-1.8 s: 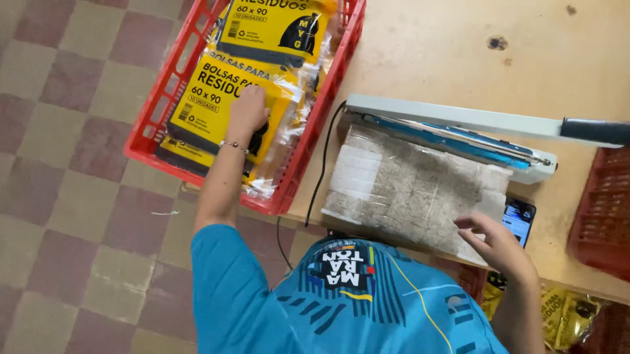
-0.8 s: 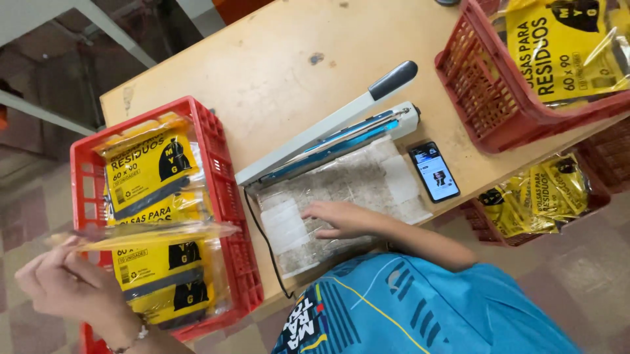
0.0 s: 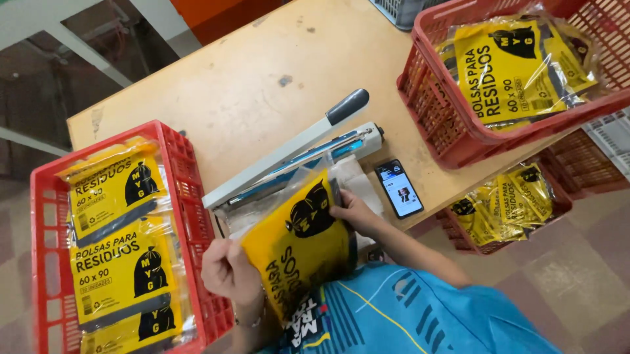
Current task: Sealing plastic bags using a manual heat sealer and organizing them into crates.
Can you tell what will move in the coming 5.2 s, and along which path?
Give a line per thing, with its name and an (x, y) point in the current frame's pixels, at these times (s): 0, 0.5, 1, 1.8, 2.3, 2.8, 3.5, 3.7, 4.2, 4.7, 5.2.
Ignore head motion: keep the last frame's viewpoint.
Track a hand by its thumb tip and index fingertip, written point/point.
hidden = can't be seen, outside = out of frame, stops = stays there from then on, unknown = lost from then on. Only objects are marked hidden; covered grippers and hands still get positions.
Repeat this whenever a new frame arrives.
yellow pack of garbage bags: (298, 246) (322, 228) (327, 223) (327, 226) (324, 222) (325, 218) (324, 214) (322, 212) (318, 213) (321, 219) (320, 220)
manual heat sealer with black-handled lever: (288, 159) (288, 159) (288, 159) (288, 159) (288, 159) (288, 159) (288, 159) (288, 159) (294, 160) (295, 171) (295, 170)
left hand: (230, 244)/(236, 254) (262, 209)/(255, 210) (275, 208)/(270, 208) (286, 215)/(279, 209) (280, 208)/(274, 207) (262, 201)/(263, 204) (301, 194)/(290, 184) (322, 196)/(303, 182) (322, 197)/(302, 181) (298, 209)/(278, 196) (276, 218)/(266, 229)
right hand: (331, 211)/(324, 196) (356, 193)/(360, 176) (346, 193)/(351, 174) (342, 195)/(349, 182) (346, 182)/(349, 176) (343, 161)/(349, 158) (338, 157)/(335, 156) (336, 156)/(335, 152) (297, 133)/(308, 135) (301, 138)/(310, 143) (304, 137)/(313, 143)

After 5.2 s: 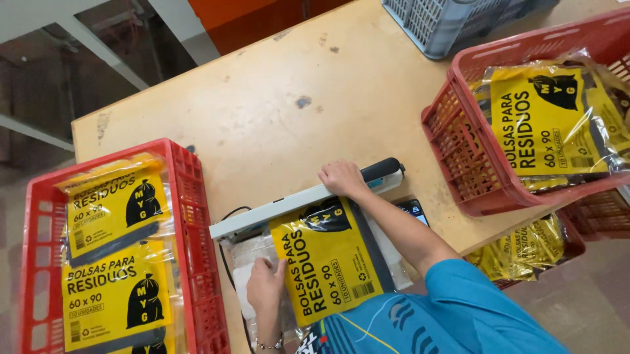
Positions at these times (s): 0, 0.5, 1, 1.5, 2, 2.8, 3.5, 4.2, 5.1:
yellow pack of garbage bags: (330, 261) (328, 261) (330, 260) (331, 268) (339, 267) (540, 154) (515, 160) (515, 160) hidden
yellow pack of garbage bags: hidden hidden hidden hidden hidden (331, 264) (339, 256) (332, 251) (341, 250)
left hand: (284, 258)/(271, 269) (277, 261)/(277, 268) (291, 255)/(287, 261) (311, 262)/(313, 269) (325, 285)/(319, 271) (293, 280)/(281, 275) (280, 246)/(274, 250) (269, 234)/(264, 239) (167, 224)/(165, 231)
right hand: (319, 171)/(328, 177) (316, 174)/(326, 178) (318, 172)/(325, 171) (352, 217)/(355, 207) (376, 250)/(380, 222) (554, 152)/(552, 143) (359, 210)/(364, 208) (329, 197)/(331, 200) (318, 181)/(322, 182)

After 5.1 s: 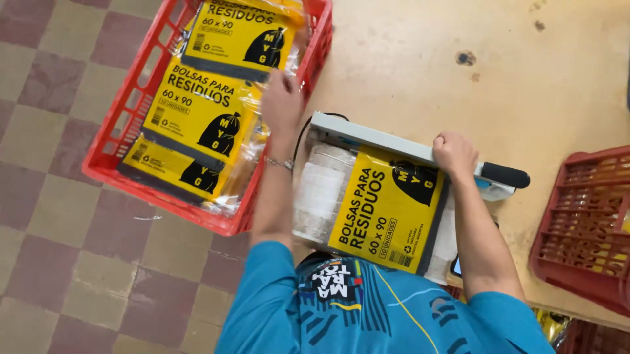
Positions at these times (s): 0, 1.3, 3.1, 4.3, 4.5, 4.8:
yellow pack of garbage bags: (389, 208) (389, 208) outside outside stops
yellow pack of garbage bags: (243, 36) (245, 59) (333, 179) (396, 214) (393, 210) (394, 208)
manual heat sealer with black-handled lever: (413, 154) (424, 155) (425, 140) stops
left hand: (294, 78)/(287, 84) (224, 96)/(218, 101) (262, 147)/(250, 147) (360, 155)/(356, 150) (358, 151)/(356, 150) (361, 149)/(358, 149)
right hand: (439, 139)/(436, 143) (452, 139)/(449, 143) outside (459, 173)/(461, 174) (458, 167)/(467, 170) (463, 165)/(463, 167)

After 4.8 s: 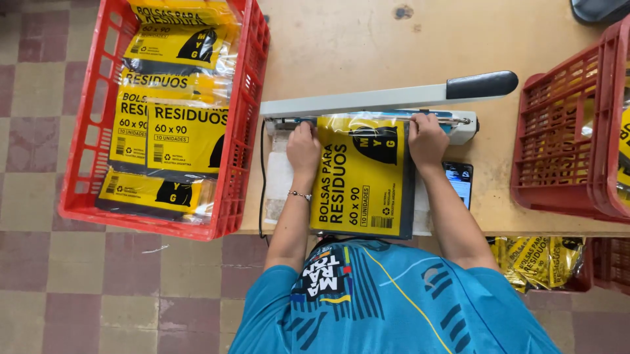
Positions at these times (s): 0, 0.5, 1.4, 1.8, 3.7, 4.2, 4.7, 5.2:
yellow pack of garbage bags: (361, 177) (364, 176) (367, 180) (367, 180) (481, 171) outside stops
yellow pack of garbage bags: (187, 138) (187, 138) (186, 141) (189, 143) (221, 140) (359, 202) (356, 183) (360, 175)
manual heat sealer with black-handled lever: (376, 106) (376, 108) (372, 119) (374, 116) (374, 106) stops
left hand: (315, 130)/(311, 130) (314, 130)/(311, 129) (231, 127)/(227, 105) (222, 105)/(221, 108) (173, 183)/(135, 157) (312, 195)/(304, 177) (309, 150)/(306, 148) (310, 133)/(314, 125)
right hand: (412, 119)/(412, 121) (390, 82)/(401, 89) (391, 90)/(396, 100) (395, 88)/(400, 97) (549, 203)/(567, 199) (526, 231)/(529, 156) (395, 150)/(402, 142) (411, 122)/(418, 122)

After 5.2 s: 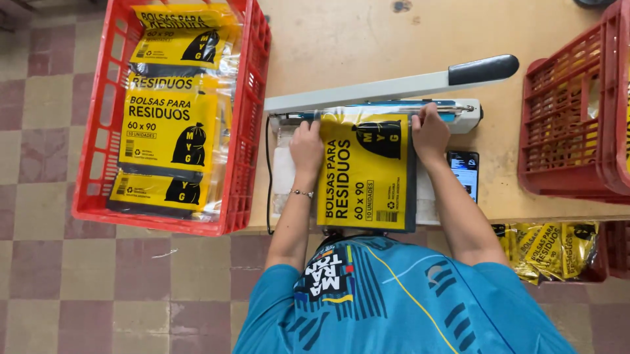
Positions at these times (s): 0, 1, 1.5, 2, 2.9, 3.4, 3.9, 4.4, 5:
yellow pack of garbage bags: (366, 172) (364, 174) (368, 175) (368, 175) (371, 174) (372, 177) outside outside outside
yellow pack of garbage bags: (167, 131) (167, 131) (155, 129) (165, 133) (172, 141) (243, 173) (339, 190) (364, 172) (362, 167)
manual heat sealer with black-handled lever: (380, 98) (372, 111) (373, 111) (372, 115) (376, 98) stops
left hand: (315, 132)/(318, 124) (313, 129)/(312, 122) (208, 99)/(210, 97) (206, 98)/(209, 99) (174, 131)/(174, 124) (174, 173)/(177, 186) (288, 199)/(277, 191) (330, 140)/(322, 140) (310, 130)/(309, 124)
right hand: (415, 117)/(422, 116) (385, 88)/(393, 94) (385, 88)/(392, 95) (390, 86)/(393, 94) (392, 157)/(430, 148) (413, 166)/(416, 159) outside (405, 140)/(401, 133) (409, 117)/(410, 115)

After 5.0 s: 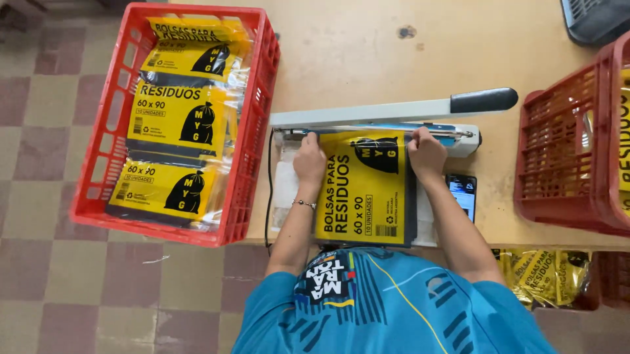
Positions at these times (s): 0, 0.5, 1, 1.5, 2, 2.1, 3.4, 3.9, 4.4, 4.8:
yellow pack of garbage bags: (366, 187) (365, 191) (368, 188) (363, 188) (363, 188) (363, 188) (357, 194) (479, 186) outside outside
yellow pack of garbage bags: (177, 116) (177, 116) (177, 116) (177, 116) (173, 115) (175, 113) (219, 199) (301, 198) (361, 192) (362, 191)
manual heat sealer with black-handled lever: (382, 118) (382, 118) (380, 126) (378, 131) (378, 131) (381, 131) (389, 120) stops
left hand: (317, 148)/(316, 141) (320, 152)/(321, 141) (320, 142)/(317, 140) (232, 106)/(226, 105) (219, 83)/(213, 82) (202, 72)/(202, 77) (178, 201)/(165, 241) (263, 204)/(275, 206) (385, 180)/(378, 176) (320, 185)/(310, 176)
right hand: (414, 140)/(414, 139) (407, 132)/(407, 131) (388, 107)/(397, 116) (389, 111)/(394, 118) (391, 112)/(394, 119) (393, 113)/(394, 119) (384, 177)/(404, 172) (543, 222)/(550, 212) outside (417, 176)/(431, 159)

